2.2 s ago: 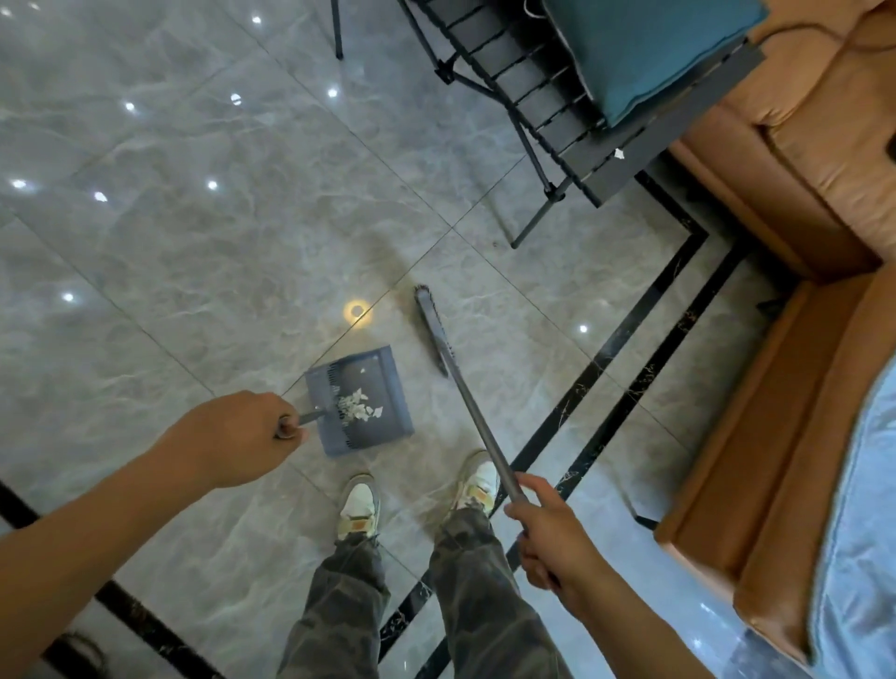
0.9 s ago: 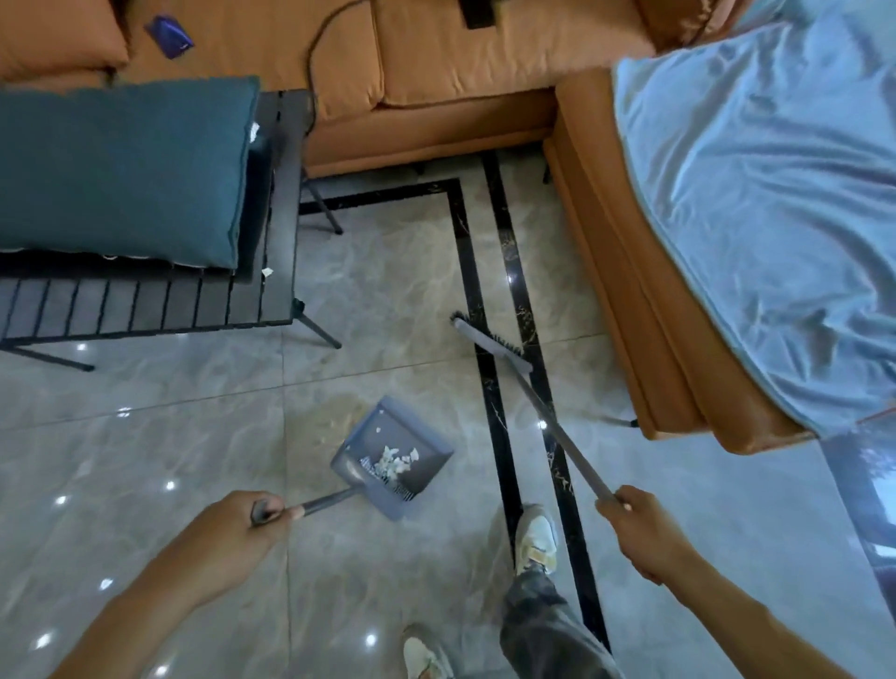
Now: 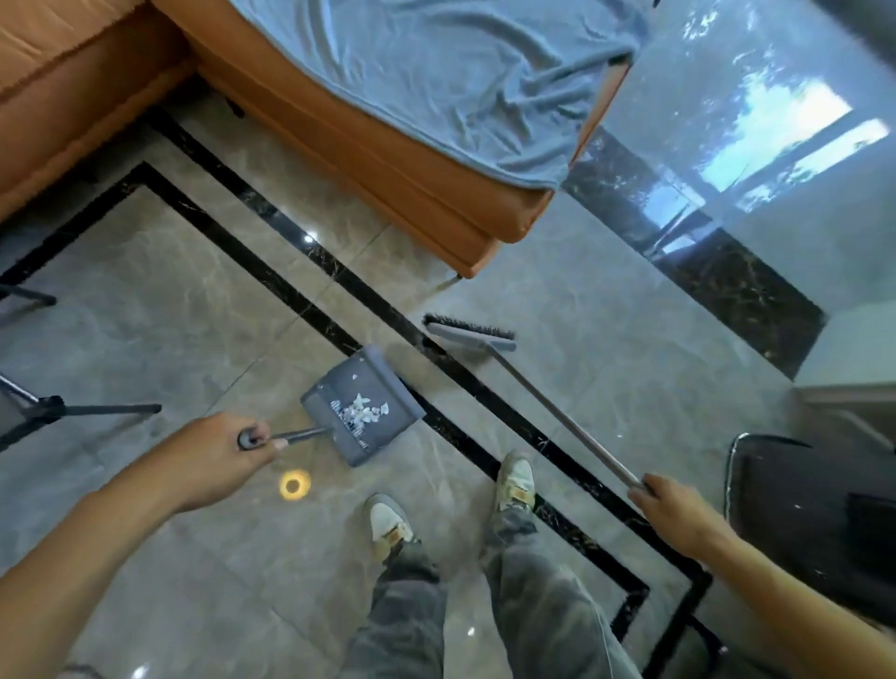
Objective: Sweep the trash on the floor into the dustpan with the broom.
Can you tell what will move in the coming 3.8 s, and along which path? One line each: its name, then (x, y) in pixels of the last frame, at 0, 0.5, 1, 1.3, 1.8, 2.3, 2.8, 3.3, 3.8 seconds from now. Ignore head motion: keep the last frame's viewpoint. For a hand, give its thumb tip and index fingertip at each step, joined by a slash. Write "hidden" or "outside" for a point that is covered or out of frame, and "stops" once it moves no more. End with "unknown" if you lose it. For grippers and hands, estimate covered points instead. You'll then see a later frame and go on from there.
gray long-handled broom: (549, 406) (759, 508) (807, 573) (751, 633) (829, 615) outside outside (755, 672) outside
gray long-handled dustpan: (363, 407) (575, 441) (690, 479) (701, 495) (737, 529) (740, 533) (743, 577) (743, 579) (748, 584)
pile of white paper scraps: (363, 412) (572, 448) (687, 484) (698, 499) (733, 531) (736, 537) (739, 580) (739, 583) (743, 586)
left hand: (283, 439)/(234, 461) (507, 447)/(467, 452) (641, 460)/(608, 456) (657, 471)/(627, 460) (697, 497)/(677, 491) (710, 504)/(689, 485) (723, 535)/(703, 516) (729, 534)/(709, 521) (735, 541)/(712, 531)
right hand: (632, 489)/(644, 510) (790, 612)/(788, 634) (825, 661)/(821, 678) outside outside outside outside outside outside

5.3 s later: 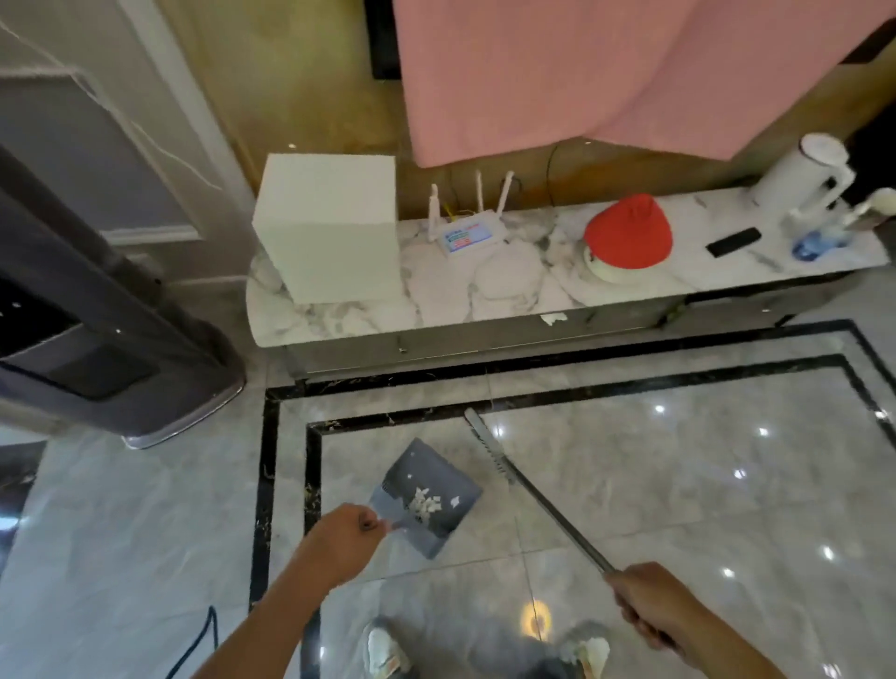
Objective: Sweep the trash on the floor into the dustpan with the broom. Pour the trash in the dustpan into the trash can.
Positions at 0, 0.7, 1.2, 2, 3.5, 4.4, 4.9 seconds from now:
gray long-handled broom: (547, 505) outside outside outside outside outside outside
gray long-handled dustpan: (424, 498) outside outside outside outside outside outside
pile of white paper scraps: (426, 504) outside outside outside outside outside outside
left hand: (388, 519)/(362, 544) outside outside outside outside outside outside
right hand: (614, 580)/(624, 605) outside outside outside outside outside outside

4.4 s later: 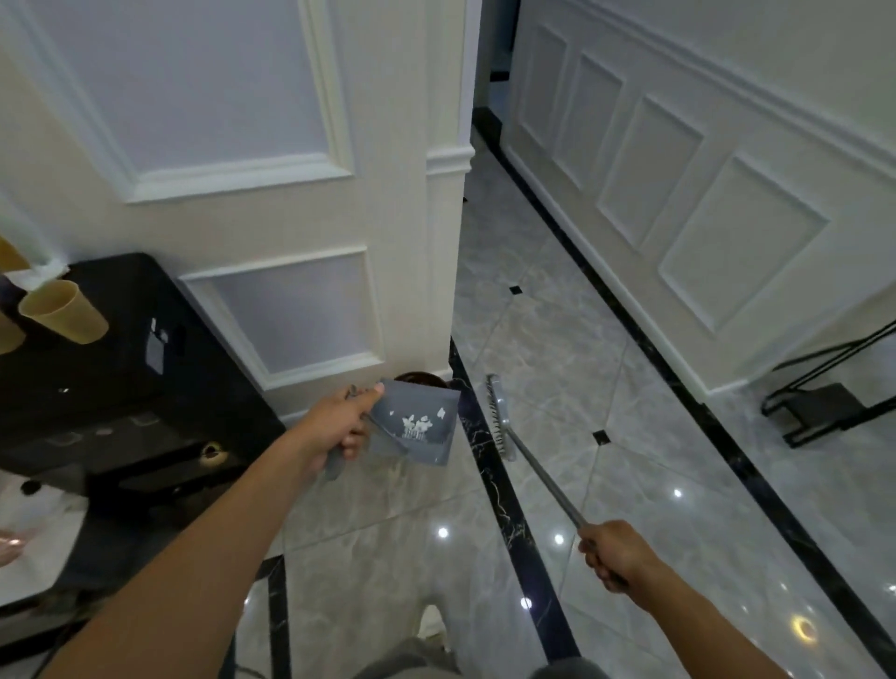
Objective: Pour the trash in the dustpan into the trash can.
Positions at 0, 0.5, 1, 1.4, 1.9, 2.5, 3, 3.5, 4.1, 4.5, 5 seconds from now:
gray long-handled broom: (539, 470) (559, 418) (588, 408) (583, 407) (597, 410) (599, 416) (597, 413) (603, 422) (599, 415) (595, 417) (607, 420)
gray long-handled dustpan: (413, 423) (481, 365) (477, 354) (459, 358) (472, 361) (475, 361) (471, 352) (478, 358) (476, 363) (475, 352) (481, 361)
pile of white paper scraps: (417, 427) (481, 370) (475, 361) (458, 366) (475, 383) (478, 387) (477, 379) (480, 386) (482, 392) (485, 383) hidden
left hand: (386, 385)/(369, 408) (461, 372)/(454, 388) (508, 412)/(503, 424) (493, 444)/(479, 450) (482, 448)/(470, 448) (489, 466)/(477, 462) (480, 452)/(468, 448) (486, 455)/(473, 454) (493, 477)/(487, 469) (497, 472)/(490, 468) (506, 473)/(502, 466)
right hand: (587, 534)/(587, 553) (610, 464)/(617, 475) (637, 448)/(646, 456) (630, 451)/(636, 460) (644, 455)/(650, 465) (648, 463)/(655, 469) (639, 457)/(648, 465) (649, 471)/(653, 475) (642, 462)/(648, 466) (637, 465)/(645, 468) (648, 467)/(655, 471)

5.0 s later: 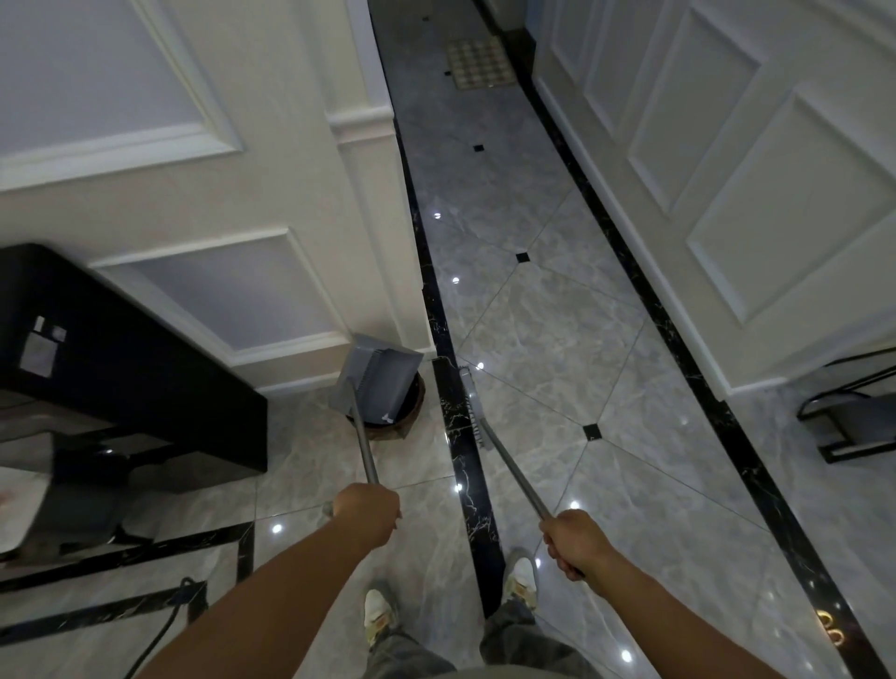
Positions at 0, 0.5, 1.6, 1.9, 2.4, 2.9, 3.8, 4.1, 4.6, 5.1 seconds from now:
gray long-handled broom: (511, 465) (502, 464) (482, 436) (471, 423) (384, 412) (223, 457) (147, 492) (136, 503) (115, 493) (177, 435)
gray long-handled dustpan: (377, 381) (376, 379) (315, 387) (289, 409) (292, 505) (293, 589) (276, 610) (274, 610) (278, 603) (232, 604)
left hand: (377, 519)/(385, 504) (383, 529)/(389, 516) (307, 418)/(294, 434) (231, 399)/(223, 422) (166, 434)/(151, 464) (222, 478)/(208, 464) (257, 491)/(244, 458) (242, 488)/(233, 471) (251, 496)/(253, 479) (200, 491)/(202, 470)
right hand: (548, 530)/(550, 539) (540, 528)/(542, 534) (530, 481)/(524, 485) (510, 442)/(498, 449) (405, 336)/(383, 343) (167, 368)/(201, 378) (87, 383)/(122, 400) (79, 388)/(106, 408) (35, 376)/(83, 403) (57, 356)/(57, 361)

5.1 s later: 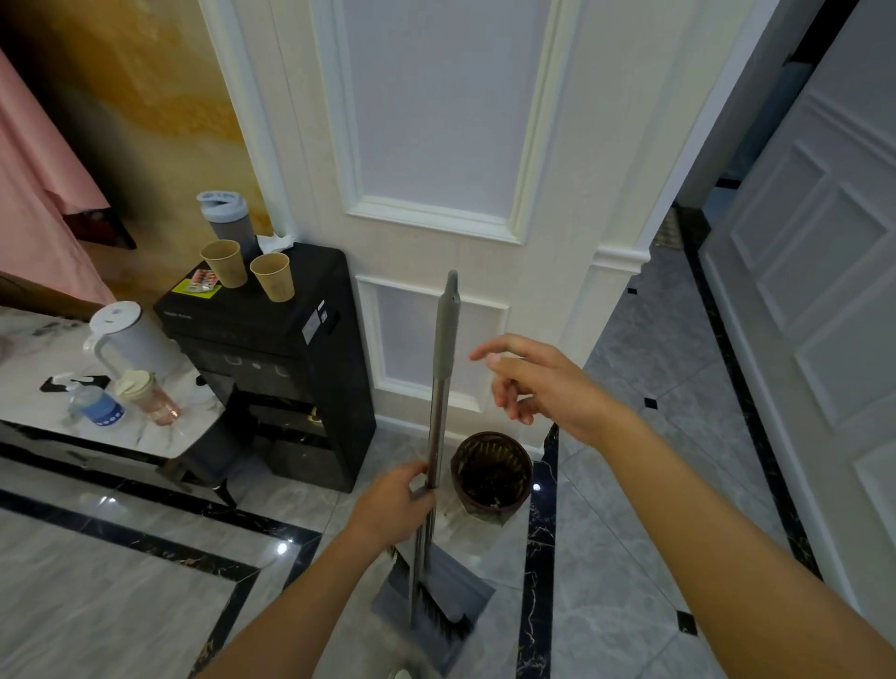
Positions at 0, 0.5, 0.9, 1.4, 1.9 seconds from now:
gray long-handled broom: (437, 437) (401, 395) (395, 374) (385, 346) (393, 356)
gray long-handled dustpan: (433, 603) (388, 505) (410, 431) (411, 385) (398, 377)
left hand: (439, 490)/(440, 473) (397, 432)/(403, 423) (400, 409)/(403, 393) (394, 370)/(388, 361) (383, 376)/(390, 364)
right hand: (488, 358)/(472, 359) (495, 370)/(486, 380) (490, 350)/(485, 358) (483, 348)/(477, 357) (459, 350)/(454, 360)

